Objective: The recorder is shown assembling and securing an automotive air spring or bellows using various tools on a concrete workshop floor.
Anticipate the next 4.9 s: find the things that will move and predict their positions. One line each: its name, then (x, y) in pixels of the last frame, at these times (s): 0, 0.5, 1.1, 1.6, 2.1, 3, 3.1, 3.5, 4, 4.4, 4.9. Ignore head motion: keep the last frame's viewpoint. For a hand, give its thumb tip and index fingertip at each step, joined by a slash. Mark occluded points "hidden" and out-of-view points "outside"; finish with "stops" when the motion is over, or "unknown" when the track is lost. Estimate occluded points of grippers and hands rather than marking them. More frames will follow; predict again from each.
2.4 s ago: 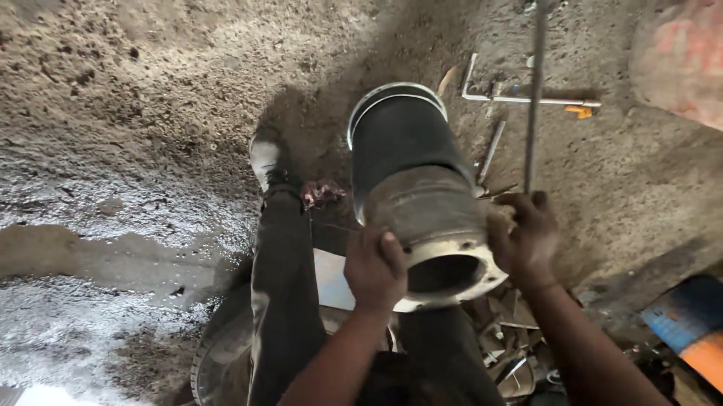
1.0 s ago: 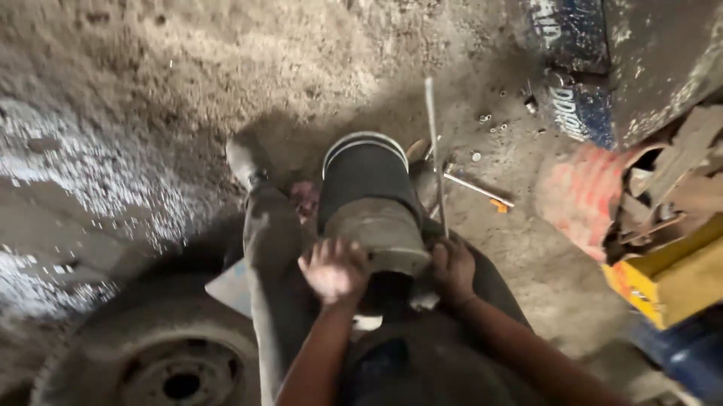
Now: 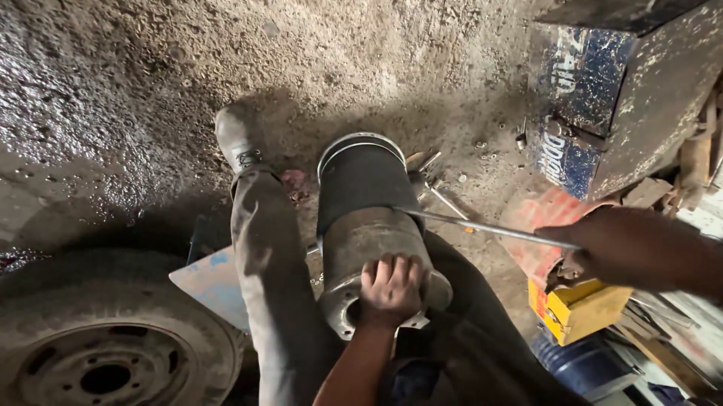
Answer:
black rubber air spring with metal base: (369, 226) (373, 224) (368, 219) (369, 220) (362, 215) (370, 213) (370, 213) (368, 212) (372, 211) (377, 201) (373, 192)
long screwdriver with dark handle: (520, 235) (496, 153) (503, 251) (504, 276) (495, 250) (491, 245) (497, 246) (497, 236) hidden hidden hidden
left hand: (425, 269)/(413, 258) (429, 268)/(417, 255) (423, 266)/(412, 254) (420, 263)/(410, 252) (421, 264)/(411, 254) (435, 266)/(417, 254) (434, 264)/(416, 253) (438, 266)/(421, 248) (430, 263)/(417, 234) (427, 256)/(423, 235) (432, 254)/(421, 239)
right hand: (585, 258)/(540, 236) (559, 133)/(538, 143) (564, 286)/(523, 262) (487, 271)/(490, 282) (454, 240)/(452, 233) (452, 235)/(462, 232) (456, 236)/(464, 233) (443, 224)/(452, 223) (439, 211)/(448, 224) (445, 217)/(445, 209) (430, 210)/(441, 212)

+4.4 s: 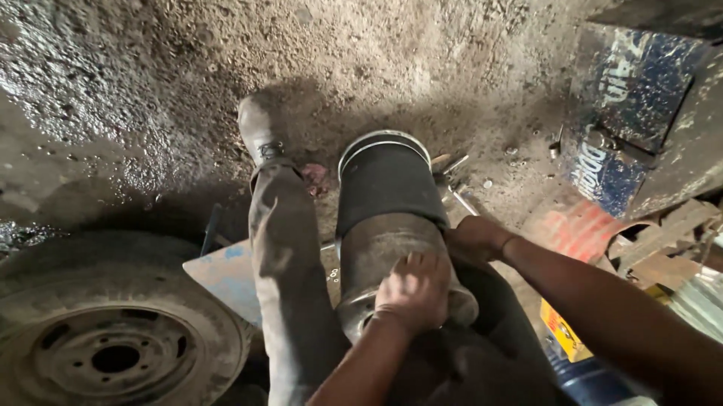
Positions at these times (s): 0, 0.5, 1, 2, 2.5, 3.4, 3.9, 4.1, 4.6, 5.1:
long screwdriver with dark handle: hidden hidden hidden (503, 256) (512, 274) (506, 280) (516, 279) (514, 281) (512, 277) (510, 274)
left hand: (441, 288)/(438, 265) (446, 286)/(435, 270) (451, 284)/(438, 268) (456, 275)/(442, 271) (452, 278)/(443, 273) (453, 276)/(441, 271) (450, 281)/(440, 276) (454, 282)/(441, 275) (451, 280)/(441, 275) (464, 286)/(442, 276)
right hand: (454, 248)/(453, 240) (439, 240)/(449, 243) (427, 234)/(440, 248) (415, 231)/(424, 233) (432, 235)/(446, 248) (414, 237)/(434, 240) (421, 246)/(425, 240) (417, 244)/(430, 244) (398, 228)/(416, 231) (405, 230)/(433, 232)

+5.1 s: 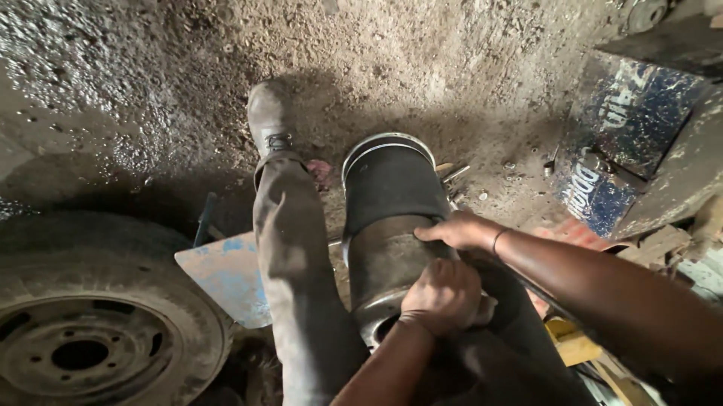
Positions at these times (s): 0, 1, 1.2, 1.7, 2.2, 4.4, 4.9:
black rubber air spring with metal base: (399, 230) (413, 226) (401, 216) (384, 215) (365, 234) (337, 227) (340, 225)
long screwdriver with dark handle: (526, 284) (518, 317) (527, 294) (489, 285) (487, 301) (488, 292) (488, 298)
left hand: (487, 293)/(464, 282) (493, 298)/(475, 252) (477, 283)/(463, 244) (424, 269)/(414, 254) (422, 284)/(408, 263) (412, 256)/(413, 254) (411, 261)/(413, 254)

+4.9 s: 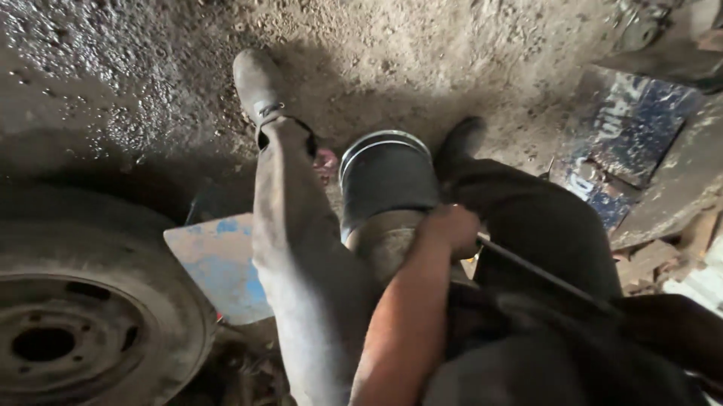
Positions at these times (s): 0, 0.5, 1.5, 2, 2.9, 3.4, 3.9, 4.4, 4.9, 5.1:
black rubber air spring with metal base: (390, 210) (379, 220) (389, 209) (390, 205) (395, 206) (396, 210) (397, 217) (387, 218) (389, 211) (392, 219)
long screwdriver with dark handle: (548, 276) (555, 242) (547, 245) (557, 228) (543, 260) (550, 253) (550, 235) (538, 238) (536, 222) (532, 198)
left hand: (465, 243)/(464, 237) (465, 233)/(463, 233) (469, 228)/(464, 224) (469, 222)/(466, 219) (470, 226)/(468, 220) (467, 228)/(465, 223) (464, 227)/(460, 223) (457, 223)/(452, 221) stops

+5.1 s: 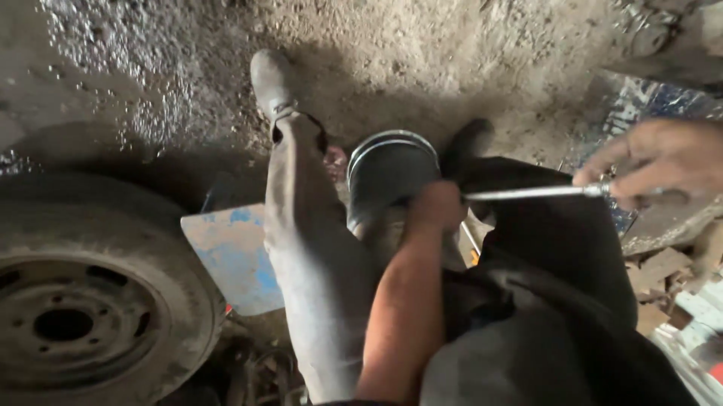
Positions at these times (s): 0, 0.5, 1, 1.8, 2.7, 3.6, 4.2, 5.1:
black rubber air spring with metal base: (394, 203) (394, 197) (394, 193) (397, 198) (395, 199) (406, 198) (403, 219) (458, 226)
long screwdriver with dark handle: (542, 192) (547, 200) (552, 197) (550, 196) (541, 211) (534, 250) (502, 247) (494, 262)
left hand: (465, 211)/(456, 207) (464, 204)/(455, 202) (461, 200)/(453, 195) (457, 201)/(453, 198) (460, 211)/(452, 205) (458, 227)/(453, 218) (418, 269)/(406, 229) (448, 241)/(436, 236)
right hand: (620, 205)/(595, 194) (619, 217)/(596, 203) (619, 209)/(596, 186) (621, 211)/(599, 193) (613, 236)/(592, 208) (663, 295)/(644, 265) (572, 283)/(557, 247) (602, 329)/(572, 278)

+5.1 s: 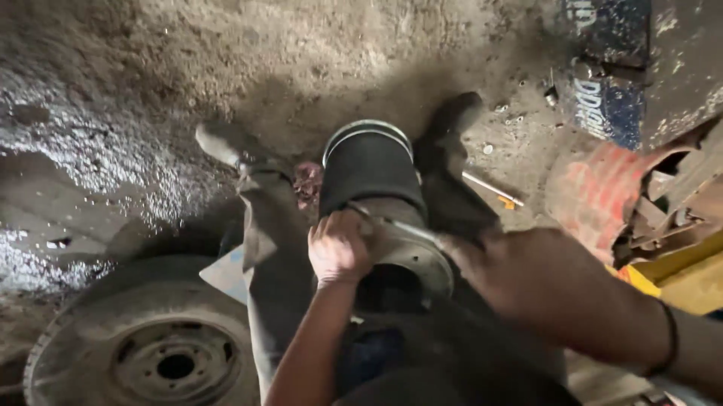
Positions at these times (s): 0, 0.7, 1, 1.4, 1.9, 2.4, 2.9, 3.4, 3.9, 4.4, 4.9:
black rubber air spring with metal base: (375, 210) (385, 192) (397, 181) (402, 179) (407, 167) (418, 155) (426, 155) (427, 165) (464, 185) (456, 192) (451, 193)
long screwdriver with dark handle: (420, 233) (541, 277) (518, 136) (441, 131) (400, 87) stops
left hand: (368, 227)/(358, 226) (378, 198)/(361, 197) (388, 212)/(355, 180) (371, 212)/(354, 183) (373, 209)/(353, 177) (376, 204)/(358, 173) (387, 200)/(366, 170) (374, 200)/(359, 167) (437, 204)/(459, 171) (434, 188)/(458, 165) (432, 190)/(457, 170)
right hand: (485, 277)/(445, 233) (561, 323)/(549, 286) (536, 201)/(530, 198) (474, 153)/(468, 148) (462, 176)/(456, 171) (438, 226)/(461, 190) (439, 224)/(462, 191) (434, 223)/(453, 195) (440, 215)/(461, 196) (421, 233)/(439, 249) (409, 237)/(439, 248)

